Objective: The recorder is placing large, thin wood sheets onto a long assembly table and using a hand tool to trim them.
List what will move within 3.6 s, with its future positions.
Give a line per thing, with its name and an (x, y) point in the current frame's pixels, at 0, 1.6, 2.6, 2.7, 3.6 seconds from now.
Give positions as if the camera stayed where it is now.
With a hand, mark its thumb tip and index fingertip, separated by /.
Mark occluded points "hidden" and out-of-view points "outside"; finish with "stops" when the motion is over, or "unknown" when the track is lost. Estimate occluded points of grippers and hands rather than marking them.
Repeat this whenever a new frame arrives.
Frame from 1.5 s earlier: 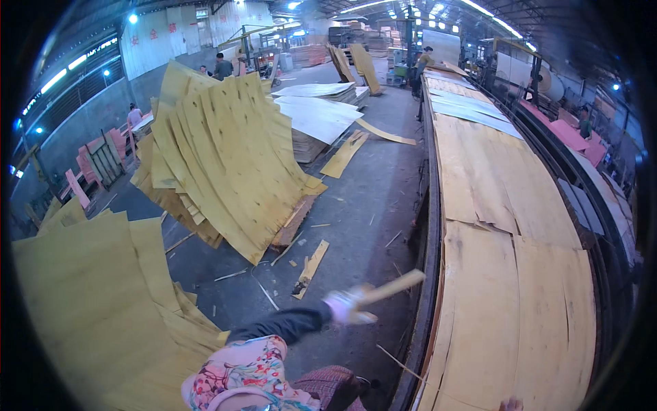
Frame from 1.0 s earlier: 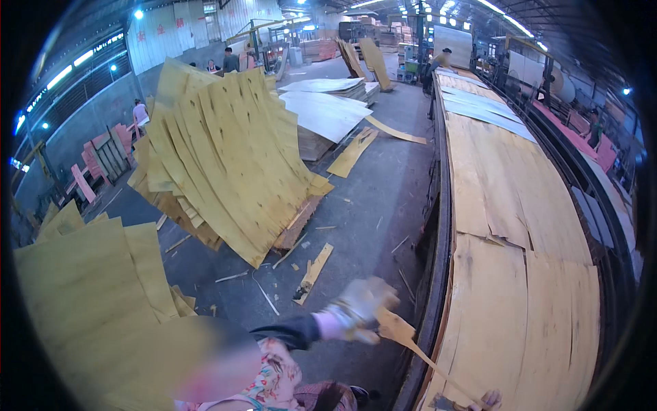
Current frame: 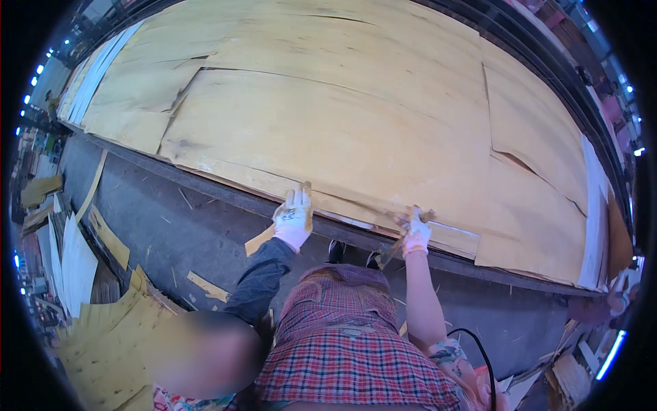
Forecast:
metal trimming knife: (400, 242) (470, 183) (115, 141) (113, 148) (84, 200)
left hand: (308, 211)/(304, 188) (246, 260)/(224, 236) (110, 273)/(110, 279) stops
right hand: (414, 206)/(410, 209) (494, 175)/(491, 166) (111, 120)/(110, 129) (105, 129)/(104, 139) (79, 209)/(82, 208)

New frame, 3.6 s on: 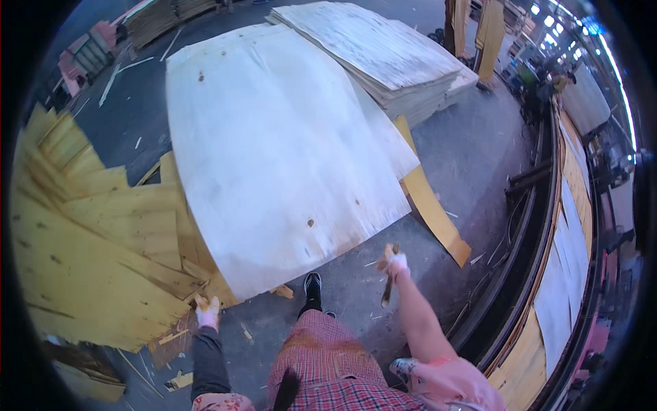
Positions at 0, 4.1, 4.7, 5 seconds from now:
metal trimming knife: (389, 282) hidden (465, 390) outside
white veneer sheet: (282, 159) outside outside outside
left hand: (212, 300)/(200, 296) (552, 346)/(553, 350) (492, 390)/(492, 397) outside
right hand: (388, 243)/(383, 254) outside outside/(460, 402) outside

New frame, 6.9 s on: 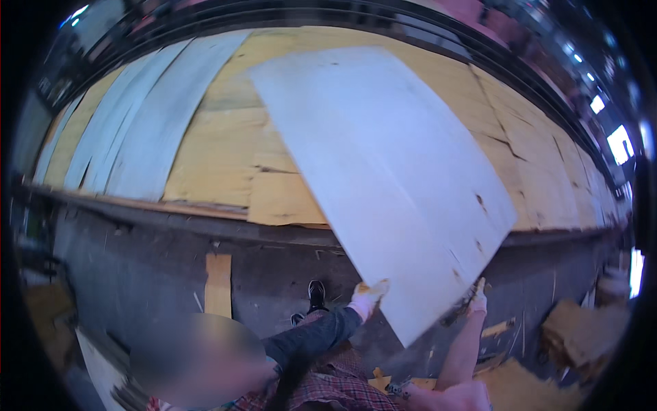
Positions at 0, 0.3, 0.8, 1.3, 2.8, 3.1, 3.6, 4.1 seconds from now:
metal trimming knife: (462, 306) (447, 286) (323, 255) (331, 252) outside outside outside outside
white veneer sheet: (390, 185) (364, 171) (279, 116) (284, 113) hidden hidden (615, 263) (615, 263)
left hand: (389, 284)/(388, 280) (311, 244)/(313, 240) (200, 152)/(201, 157) (212, 159)/(210, 164) (457, 298)/(471, 284) (489, 311)/(497, 301) (522, 371)/(525, 368) (518, 397)/(518, 395)
right hand: (483, 279)/(469, 284) (460, 261)/(453, 260) (352, 220)/(348, 225) (354, 220)/(352, 225) outside outside outside outside

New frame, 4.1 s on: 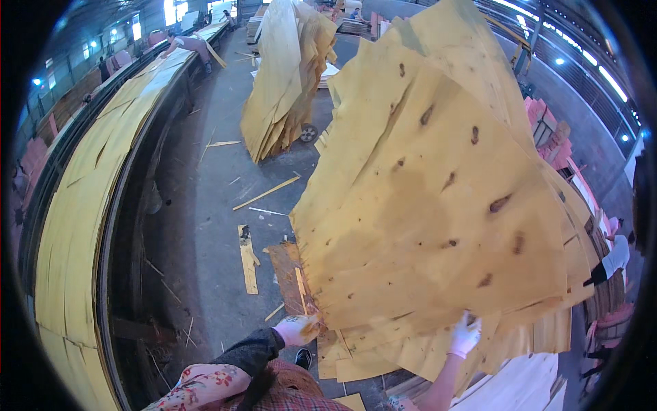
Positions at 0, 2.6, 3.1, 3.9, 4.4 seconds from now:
metal trimming knife: (467, 323) (205, 90) (181, 106) (181, 278) hidden
speckled yellow veneer sheet: (275, 77) (221, 59) (221, 92) (233, 308) hidden
yellow veneer sheet with dark knots: (421, 206) (396, 221) stops
left hand: (316, 331)/(316, 321) (206, 61)/(210, 62) (210, 62)/(207, 68) (201, 212)/(197, 203) outside
right hand: (461, 315)/(468, 322) (207, 89)/(210, 88) (188, 99)/(190, 101) (190, 282)/(201, 292) unknown

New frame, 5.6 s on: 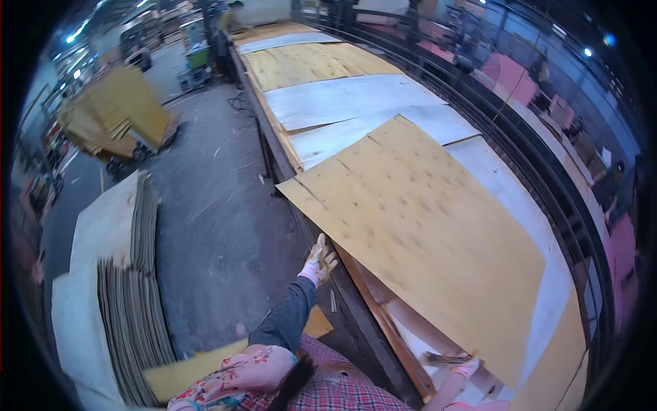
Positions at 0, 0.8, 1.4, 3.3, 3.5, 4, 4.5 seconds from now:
metal trimming knife: (447, 359) (572, 230) (392, 198) (372, 171) (311, 178) (204, 294) (234, 382)
speckled yellow veneer sheet: (426, 236) (458, 77) (402, 103) (427, 184) stops
left hand: (322, 243)/(323, 242) (420, 6)/(423, 9) (344, 91)/(347, 86) (336, 96)/(336, 102) (337, 115)/(343, 118) (346, 177)/(357, 176) (381, 294)/(393, 287)
right hand: (479, 348)/(469, 341) (594, 237)/(592, 226) (410, 193)/(410, 195) (391, 162)/(382, 166) (342, 180)/(328, 179) (206, 323)/(213, 321) (244, 410)/(251, 399)

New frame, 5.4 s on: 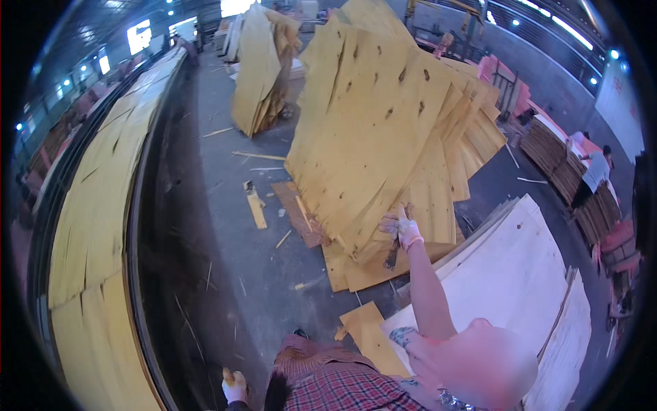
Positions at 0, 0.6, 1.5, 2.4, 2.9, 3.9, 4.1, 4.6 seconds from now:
metal trimming knife: (395, 245) (426, 153) (421, 130) (370, 122) (368, 126) (291, 187) (243, 253) (228, 386)
yellow veneer sheet with dark knots: (354, 128) (354, 128) (379, 119) (376, 113) (275, 115) (132, 176) (98, 204) (148, 383)
left hand: (237, 373)/(228, 367) (261, 250)/(260, 251) (315, 192)/(316, 188) (352, 142)/(355, 138) (286, 132)/(286, 131) (141, 158)/(138, 159) (124, 251)/(118, 245) unknown
right hand: (402, 206)/(388, 216) (420, 147)/(428, 153) (415, 125)/(422, 133) (363, 111)/(364, 118) (363, 124)/(368, 128) (280, 178)/(283, 187) (232, 241)/(233, 246) (204, 382)/(208, 387)

